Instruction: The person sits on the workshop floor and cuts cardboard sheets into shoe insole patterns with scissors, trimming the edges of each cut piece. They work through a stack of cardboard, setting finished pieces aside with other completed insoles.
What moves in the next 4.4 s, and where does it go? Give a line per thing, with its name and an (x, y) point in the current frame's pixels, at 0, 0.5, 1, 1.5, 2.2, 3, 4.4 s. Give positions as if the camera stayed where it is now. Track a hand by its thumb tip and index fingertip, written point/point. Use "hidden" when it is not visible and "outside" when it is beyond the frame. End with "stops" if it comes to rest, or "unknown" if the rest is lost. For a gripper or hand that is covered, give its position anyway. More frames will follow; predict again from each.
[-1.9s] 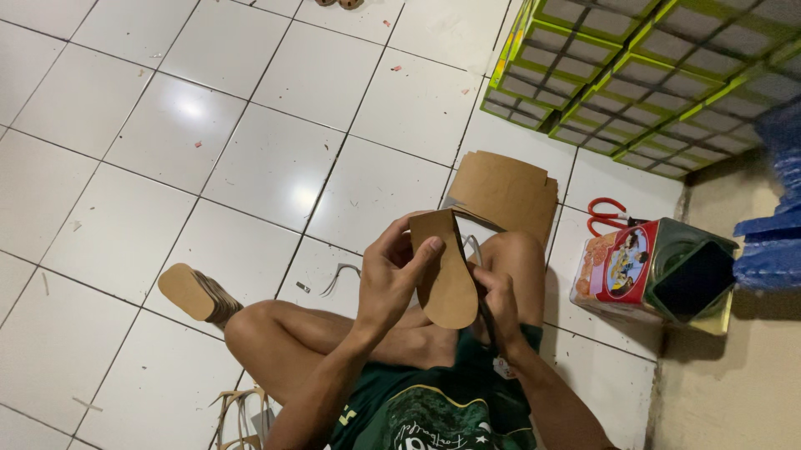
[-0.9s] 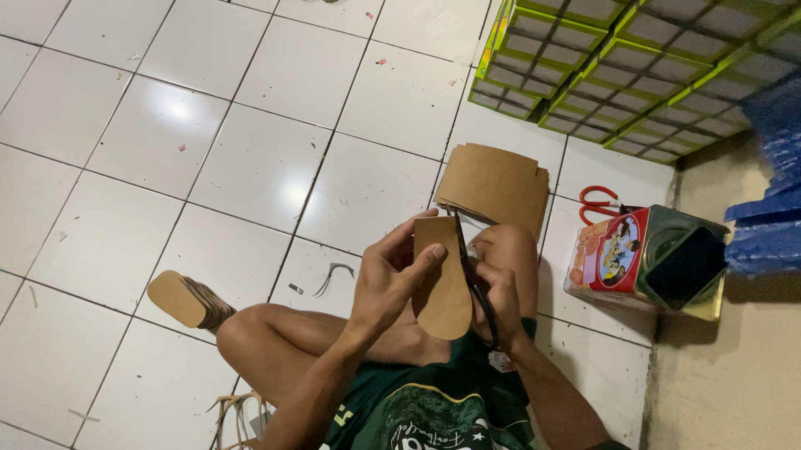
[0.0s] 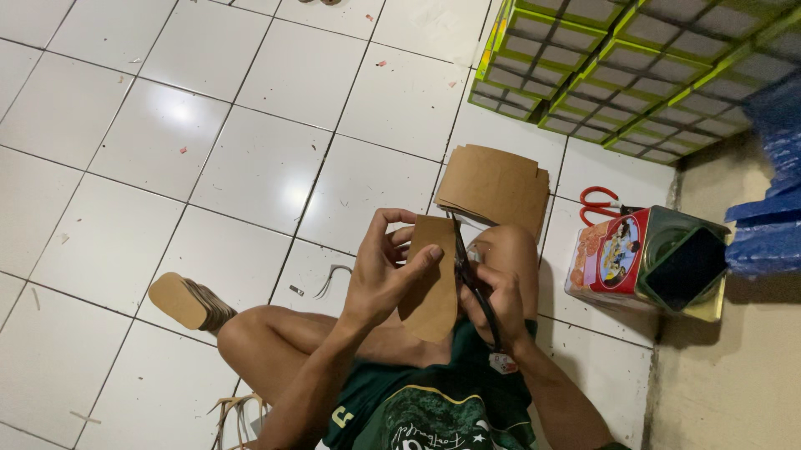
brown cardboard insole with grey back: (432, 279) (428, 271) (435, 283) (426, 280) (415, 249) (399, 254) (383, 235)
black scissors: (467, 274) (464, 269) (468, 264) (465, 266) (467, 257) (453, 254) (448, 256)
left hand: (438, 250)/(418, 221) (432, 236)/(416, 214) (438, 248)/(422, 226) (436, 249)/(427, 224) (433, 252)/(420, 202) (424, 242)/(403, 214) (410, 227)/(402, 199)
right hand: (460, 285)/(455, 277) (455, 280)/(457, 272) (463, 274)/(454, 259) (457, 279)/(455, 268) (453, 265)/(448, 257) (439, 258)/(438, 261) (438, 268)/(429, 251)

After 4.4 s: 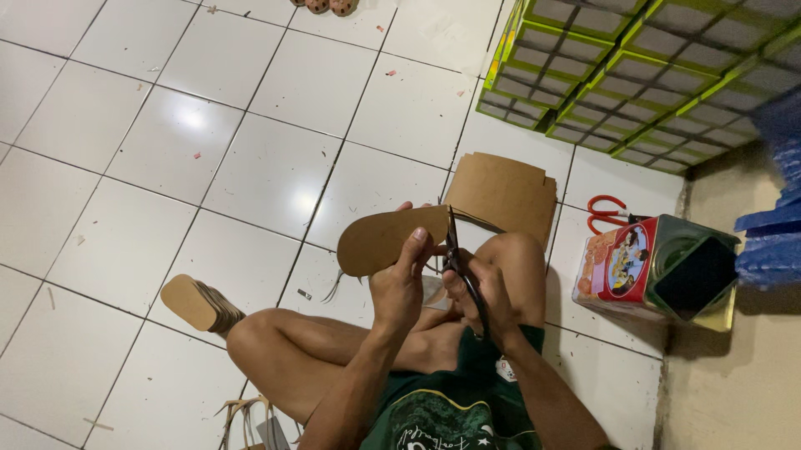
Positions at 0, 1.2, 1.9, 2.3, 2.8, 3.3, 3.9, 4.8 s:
brown cardboard insole with grey back: (392, 240) (391, 248) (389, 242) (388, 243) (386, 234) (386, 225) (387, 215) (388, 214)
black scissors: (456, 261) (456, 264) (455, 262) (456, 267) (456, 267) (457, 268) (458, 270) (461, 278)
left hand: (419, 232)/(410, 204) (418, 243)/(410, 215) (422, 244)/(427, 240) (420, 247)/(423, 244) (420, 244)/(418, 238) (422, 244)/(411, 233) (420, 239)/(411, 223) (418, 242)/(416, 229)
right hand: (445, 273)/(437, 257) (442, 273)/(444, 276) (441, 273)/(440, 274) (443, 276)/(442, 281) (446, 283)/(437, 273) (446, 283)/(439, 276) (447, 287)/(444, 281) (449, 294)/(450, 290)

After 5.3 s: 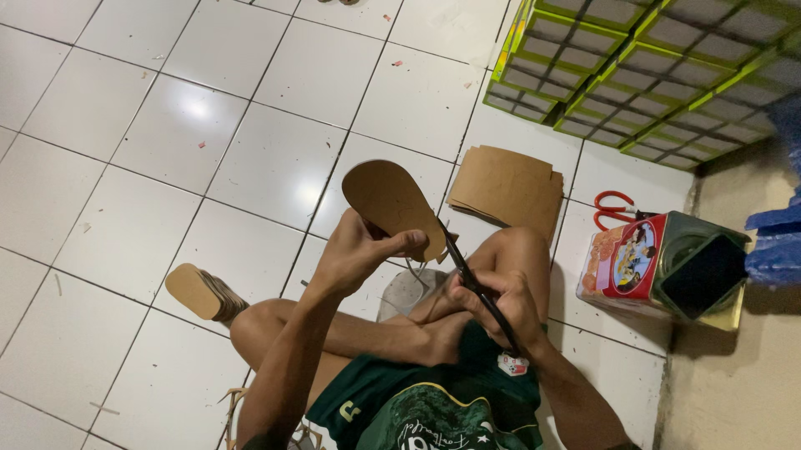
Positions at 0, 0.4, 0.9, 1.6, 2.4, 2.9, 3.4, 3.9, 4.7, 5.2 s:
brown cardboard insole with grey back: (393, 207) (394, 212) (379, 219) (374, 228) (351, 216) (410, 239) (419, 271) (413, 278) (417, 286) (463, 227)
black scissors: (467, 275) (465, 272) (488, 264) (452, 274) (474, 233) (467, 230) (497, 275) (500, 298) (506, 288) (512, 248)
rectangular cardboard offcut with trailing strips: hidden hidden hidden hidden hidden (363, 248) (289, 281) stops
left hand: (425, 239)/(421, 227) (423, 243)/(420, 229) (412, 233)/(416, 212) (401, 247)/(402, 217) (376, 223)/(373, 206) (394, 252)/(336, 206) (439, 260)/(436, 253) (439, 275)/(438, 264) (429, 260)/(428, 251) (429, 237)/(419, 211)
right hand: (453, 291)/(453, 294) (457, 289)/(456, 294) (473, 282)/(470, 263) (443, 298)/(435, 272) (442, 253)/(446, 239) (437, 239)/(462, 194) (469, 305)/(492, 259) (484, 330)/(501, 285) (489, 313)/(504, 274) (493, 255)/(485, 238)

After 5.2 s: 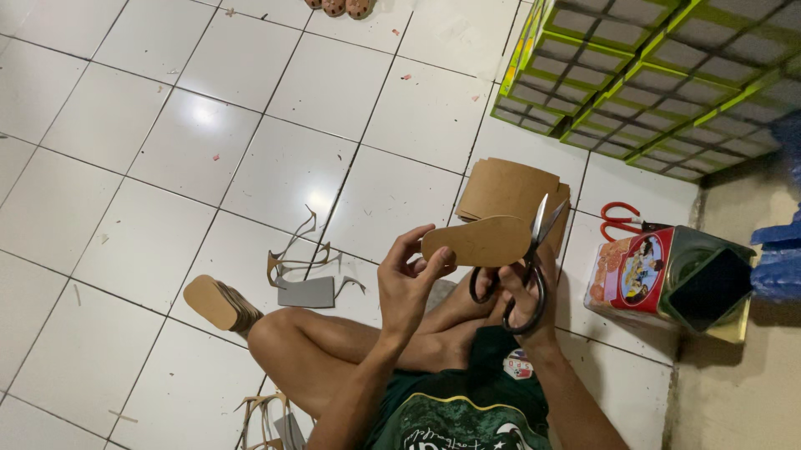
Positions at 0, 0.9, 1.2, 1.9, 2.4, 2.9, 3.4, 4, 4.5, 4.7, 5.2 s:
brown cardboard insole with grey back: (477, 243) (459, 252) (457, 249) (454, 245) (455, 239) (456, 240) (465, 232) (456, 241) (426, 268) (418, 265) (439, 288)
black scissors: (524, 264) (506, 238) (505, 239) (504, 232) (504, 230) (508, 229) (519, 223) (505, 226) (479, 240) (490, 242) (488, 247)
left hand: (444, 253)/(432, 226) (430, 282)/(425, 266) (408, 283)/(402, 257) (446, 287)/(432, 248) (451, 277)/(431, 240) (428, 272)/(420, 235) (418, 283)/(394, 244) (425, 289)/(419, 277) (431, 277)/(419, 247) (424, 277)/(409, 251) (435, 297)/(457, 309)
right hand: (507, 271)/(497, 253) (493, 250)/(488, 235) (480, 247)/(491, 256) (474, 238)/(481, 228) (478, 230)/(482, 226) (475, 233)/(482, 224) (485, 228)/(494, 217) (475, 233)/(485, 231) (453, 249)/(455, 228) (466, 254)/(464, 230) (444, 260)/(461, 237)

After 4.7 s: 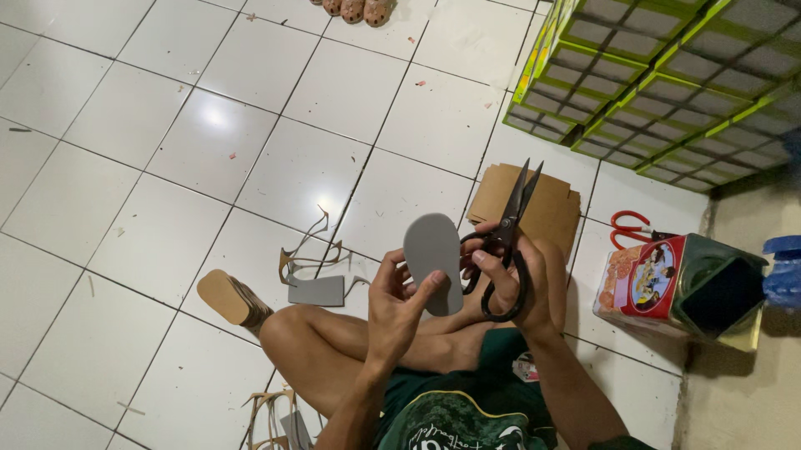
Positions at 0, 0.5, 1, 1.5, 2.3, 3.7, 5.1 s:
brown cardboard insole with grey back: (434, 262) (454, 287) (450, 273) (303, 282) (217, 299) stops
black scissors: (504, 243) (503, 247) (498, 243) (470, 275) (441, 301) (492, 237) (500, 255)
rectangular cardboard offcut with trailing strips: (315, 290) (315, 290) (315, 290) (315, 290) (293, 292) (430, 260) (461, 292)
left hand: (439, 275)/(424, 250) (448, 296)/(469, 309) (433, 294)/(422, 253) (288, 292)/(283, 284) (339, 276)/(326, 266) (371, 237)/(379, 242) (451, 264)/(456, 258)
right hand: (480, 254)/(478, 231) (459, 259)/(476, 237) (462, 255)/(477, 237) (450, 264)/(452, 259) (415, 294)/(421, 288) (456, 242)/(471, 228) (472, 278)/(477, 253)

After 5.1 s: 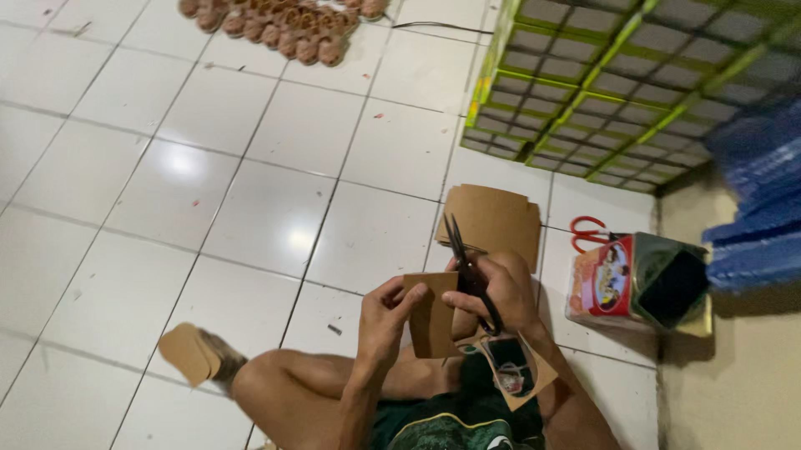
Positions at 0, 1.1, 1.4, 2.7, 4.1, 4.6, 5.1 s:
black scissors: (468, 273) (680, 397) (729, 420) hidden hidden outside (611, 278)
rectangular cardboard offcut with trailing strips: (433, 314) (607, 361) (605, 356) hidden hidden (672, 312) (469, 208)
left hand: (423, 287)/(428, 280) (612, 378)/(632, 364) (626, 373)/(644, 368) (755, 404)/(769, 400) (759, 412)/(785, 401) (687, 319)/(707, 291) (469, 218)/(463, 198)
right hand: (444, 298)/(447, 273) (655, 373)/(669, 374) (689, 388)/(722, 392) (777, 449)/outside outside outside (585, 276)/(604, 264)

